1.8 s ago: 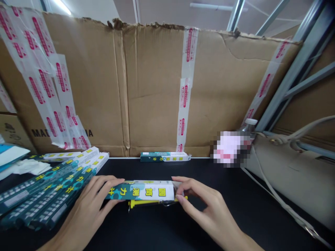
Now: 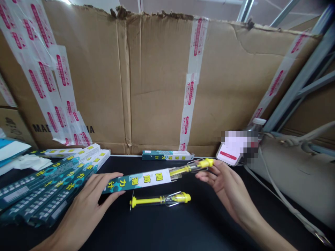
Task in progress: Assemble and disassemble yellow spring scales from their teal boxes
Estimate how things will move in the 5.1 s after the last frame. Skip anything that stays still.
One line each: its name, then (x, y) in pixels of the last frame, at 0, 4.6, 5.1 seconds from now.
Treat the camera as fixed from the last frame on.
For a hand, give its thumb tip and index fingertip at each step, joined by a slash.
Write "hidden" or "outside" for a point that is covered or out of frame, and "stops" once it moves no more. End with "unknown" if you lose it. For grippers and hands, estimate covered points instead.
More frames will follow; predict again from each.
teal and white box: (135, 181) (141, 175) (141, 175)
yellow spring scale: (181, 170) (157, 192) (157, 192)

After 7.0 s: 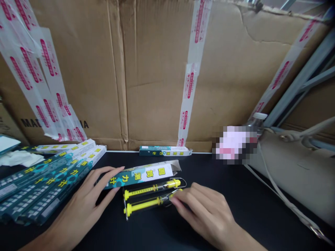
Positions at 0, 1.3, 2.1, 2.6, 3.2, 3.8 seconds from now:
teal and white box: (139, 175) (162, 155) stops
teal and white box: (51, 167) (47, 167) (118, 203) (123, 227) (131, 221) (129, 212)
left hand: (116, 187)/(122, 168) (59, 159)/(48, 159) (102, 213)/(109, 186) (107, 224)/(115, 200) (111, 231)/(115, 204) (110, 225)/(109, 199)
right hand: (172, 198)/(170, 203) (186, 166)/(177, 157) (168, 222)/(162, 184) (173, 205)/(162, 192) (174, 195)/(163, 198) (189, 186)/(178, 187)

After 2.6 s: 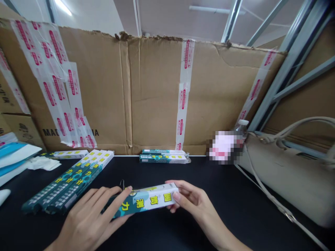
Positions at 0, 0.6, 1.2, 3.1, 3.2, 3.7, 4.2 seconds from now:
teal and white box: (139, 202) (143, 201) (142, 195) (140, 190) (137, 190) (131, 178) (133, 175)
yellow spring scale: hidden hidden hidden (176, 178) (178, 174) (188, 159) (163, 175)
left hand: (124, 206)/(129, 190) (127, 212)/(128, 194) (125, 210)/(123, 191) (125, 205)/(121, 188) (124, 203)/(121, 186) (117, 193)/(108, 177) (119, 191)/(117, 177)
right hand: (172, 190)/(164, 185) (173, 185)/(165, 190) (184, 178)/(177, 180) (182, 174)/(178, 179) (191, 166)/(186, 168) (208, 159)/(208, 161) (184, 168)/(181, 173)

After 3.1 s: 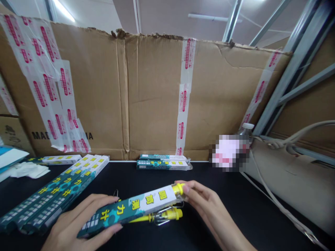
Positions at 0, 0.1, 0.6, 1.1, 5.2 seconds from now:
teal and white box: (133, 207) (131, 204) (126, 190) (128, 186) (162, 157)
yellow spring scale: (177, 190) (179, 185) (189, 166) (161, 185) (152, 191)
teal and white box: (76, 188) (76, 188) (76, 188) (76, 188) (91, 191)
left hand: (116, 223)/(113, 201) (115, 221)/(113, 198) (108, 208)/(99, 188) (109, 206)/(109, 188) (93, 191)/(100, 173)
right hand: (183, 185)/(179, 191) (194, 176)/(188, 178) (211, 167)/(212, 168) (185, 177)/(182, 182) (183, 179)/(179, 172)

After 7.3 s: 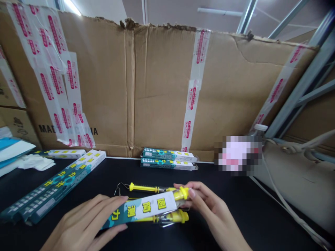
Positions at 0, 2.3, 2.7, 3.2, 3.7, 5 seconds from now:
teal and white box: (137, 210) (146, 210) (176, 162) (170, 159) stops
yellow spring scale: (179, 195) (157, 181) stops
teal and white box: (70, 181) (70, 181) (70, 181) (73, 178) (84, 179) (138, 219)
right hand: (189, 188)/(183, 191) (186, 203)/(179, 190) (200, 169)/(197, 162) (194, 167)/(187, 159) (193, 170)/(190, 155) (183, 206)/(172, 207)

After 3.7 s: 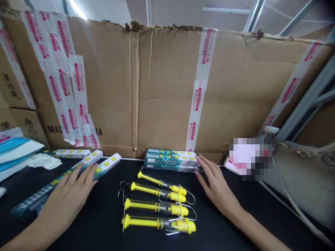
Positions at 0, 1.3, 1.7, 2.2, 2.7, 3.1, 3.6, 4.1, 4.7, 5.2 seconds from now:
teal and white box: (89, 178) (143, 223) (141, 223) (143, 226) (139, 219) (138, 218) (141, 227) (135, 207) (140, 235) (139, 224)
yellow spring scale: hidden hidden hidden hidden hidden hidden hidden (203, 172) (170, 182) (163, 180)
left hand: (91, 180)/(96, 166) (117, 223)/(124, 203) (119, 229)/(123, 205) (120, 234)/(123, 206) (118, 231)/(120, 203) (117, 227)/(119, 204) (116, 231)/(121, 207) (116, 216)/(116, 198) (111, 228)/(119, 212) (109, 221)/(119, 204)
right hand: (198, 172)/(195, 157) (188, 211)/(177, 211) (194, 210)/(179, 208) (190, 219)/(191, 234) (187, 223)/(180, 219) (185, 220)/(176, 210) (185, 224)/(182, 226) (226, 170)/(221, 167) (199, 183)/(192, 181) (190, 192)/(184, 189)

